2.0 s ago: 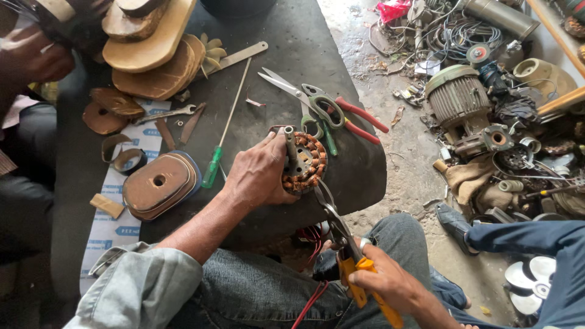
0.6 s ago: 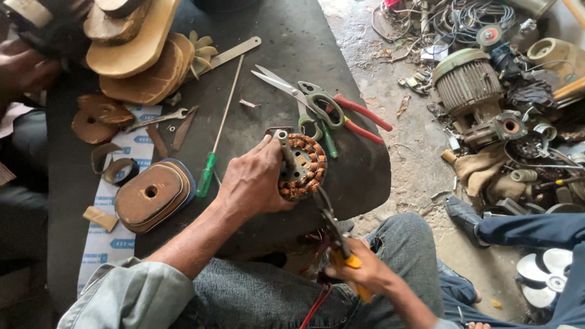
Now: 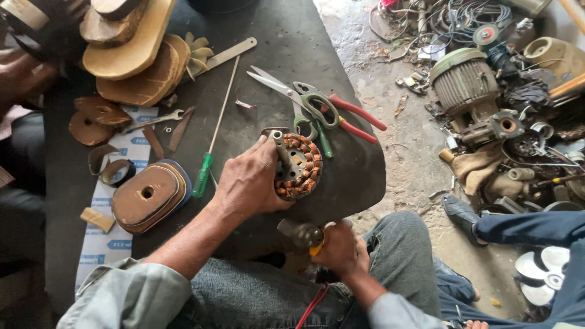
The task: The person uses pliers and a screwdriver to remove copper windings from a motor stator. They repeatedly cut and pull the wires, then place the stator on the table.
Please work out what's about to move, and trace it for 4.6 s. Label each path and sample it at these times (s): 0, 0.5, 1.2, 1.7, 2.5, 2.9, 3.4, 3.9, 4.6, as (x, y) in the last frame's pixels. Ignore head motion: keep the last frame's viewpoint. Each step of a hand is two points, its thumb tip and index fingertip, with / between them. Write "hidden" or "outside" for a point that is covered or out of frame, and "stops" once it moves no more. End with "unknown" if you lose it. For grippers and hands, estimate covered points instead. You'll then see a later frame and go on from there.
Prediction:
copper-wound motor stator: (292, 165) (303, 173) (295, 168) (299, 168) (302, 170) (301, 171) (300, 168) stops
yellow-handled tin snips: (311, 238) (379, 250) (374, 235) (373, 236) (375, 236) (371, 237) (368, 239) (359, 267) (343, 265)
left hand: (293, 197)/(277, 149) (329, 224)/(320, 163) (311, 206)/(314, 193) (306, 205)/(313, 198) (304, 213)/(314, 198) (308, 210)/(311, 199) (308, 217)/(314, 195) (293, 206)/(307, 204) (302, 202)/(298, 175)
right hand: (305, 254)/(322, 242) (362, 262)/(355, 247) (354, 251)/(357, 223) (354, 253)/(355, 225) (355, 255)/(356, 226) (354, 255)/(355, 227) (351, 260)/(352, 231) (347, 299)/(343, 273) (339, 302)/(348, 288)

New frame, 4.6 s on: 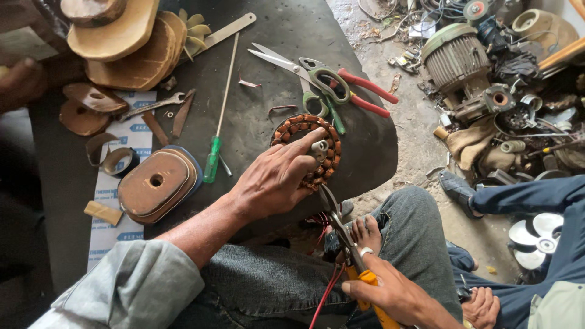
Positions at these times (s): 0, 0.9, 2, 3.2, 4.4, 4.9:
yellow-handled tin snips: (351, 251) (343, 238) (327, 228) (326, 220) (391, 224) (376, 236)
left hand: (311, 192)/(308, 163) (306, 194)/(332, 119) (311, 188)/(310, 121) (315, 193)/(306, 118) (322, 201)/(321, 176) (320, 192)/(321, 182)
right hand: (351, 289)/(357, 273) (333, 264)/(340, 240) (323, 253)/(330, 232) (314, 246)/(325, 228) (375, 241)/(384, 217) (371, 261)/(374, 221)

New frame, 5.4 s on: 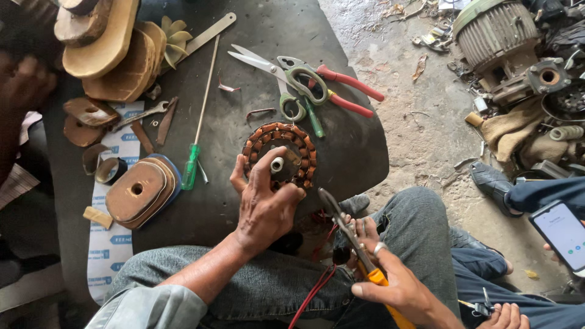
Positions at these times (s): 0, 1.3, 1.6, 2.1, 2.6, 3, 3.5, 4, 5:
copper-wound motor stator: (279, 158) (274, 162) (274, 165) (278, 167) (279, 165) (282, 166) (289, 158) (289, 149) (280, 207)
yellow-handled tin snips: (359, 251) (335, 109) stops
left hand: (299, 194)/(296, 196) (297, 194)/(290, 160) (295, 197)/(290, 163) (304, 204)/(291, 168) (294, 197)/(290, 164) (295, 202)/(297, 187) (308, 194)/(307, 185) (306, 189)/(309, 185) (295, 231)/(284, 178)
right hand: (360, 287)/(353, 247) (309, 192)/(297, 173) (307, 188)/(300, 171) (311, 196)/(302, 181) (310, 185)/(295, 177) (403, 223)/(425, 199) (387, 214)/(439, 187) (385, 203)/(418, 175) (386, 178)/(394, 165)

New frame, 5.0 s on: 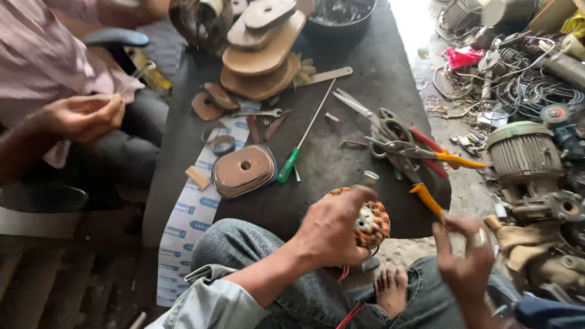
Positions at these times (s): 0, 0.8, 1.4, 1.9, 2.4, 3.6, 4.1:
copper-wound motor stator: (361, 219) (349, 206) (349, 190) (355, 190) (355, 177) (345, 192) (344, 191)
yellow-handled tin snips: (416, 157) (386, 154) (318, 105) stops
short green screwdriver: hidden hidden hidden (455, 214) (426, 171) (379, 185) (387, 193)
left hand: (368, 245)/(373, 196) (353, 228)/(351, 181) (355, 198)/(359, 176) (366, 176)/(372, 171) (378, 158)/(379, 159) (379, 169)/(361, 168) (384, 171)/(363, 169)
right hand: (436, 227)/(448, 218) (383, 136)/(397, 121) (383, 184)/(386, 174) (428, 222)/(422, 203) (410, 197)/(404, 179) (386, 212)/(384, 204) (389, 213)/(382, 205)

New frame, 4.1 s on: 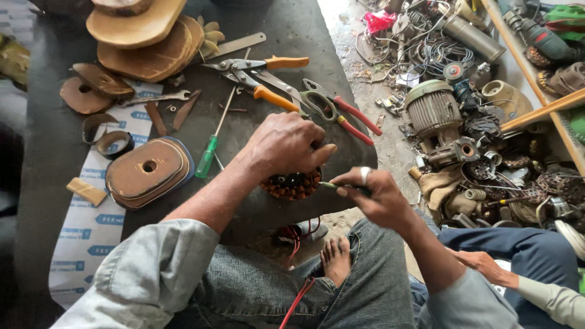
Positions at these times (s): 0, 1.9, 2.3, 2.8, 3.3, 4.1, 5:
copper-wound motor stator: (292, 176) hidden (283, 179) (280, 183) (301, 183) (295, 180) (311, 177)
short green screwdriver: (343, 187) hidden hidden (275, 110) stops
red-handled pliers: (346, 113) hidden (359, 162) (363, 215) (379, 216) (371, 191) (386, 221)
left hand: (332, 150)/(310, 149) (355, 158)/(333, 156) (319, 156)/(307, 149) (318, 156)/(301, 156) (337, 158)/(321, 154) (338, 163)/(324, 159) (341, 136)/(323, 132)

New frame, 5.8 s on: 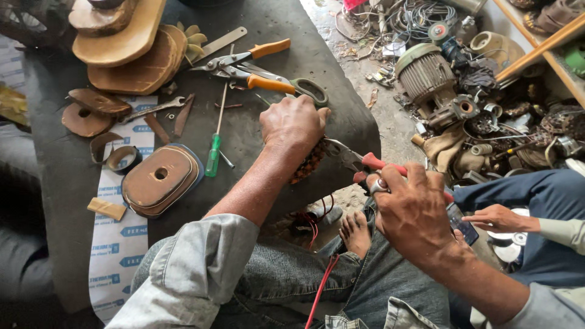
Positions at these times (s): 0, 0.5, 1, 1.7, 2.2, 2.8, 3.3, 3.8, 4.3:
red-handled pliers: (363, 165) (365, 170) (366, 199) (361, 172) (363, 187) (364, 195) (365, 182) (365, 151) (386, 154)
left hand: (329, 113)/(306, 116) (335, 113)/(310, 113) (336, 116)/(317, 112) (335, 116)/(307, 113) (338, 115)/(312, 113) stops
right hand: (381, 198)/(370, 177) (385, 192)/(365, 179) (374, 229)/(369, 218) (368, 202)/(366, 184) (369, 215)/(364, 210) (363, 222)/(356, 197) (366, 207)/(362, 180) (374, 178)/(384, 169) (399, 184)/(392, 154)

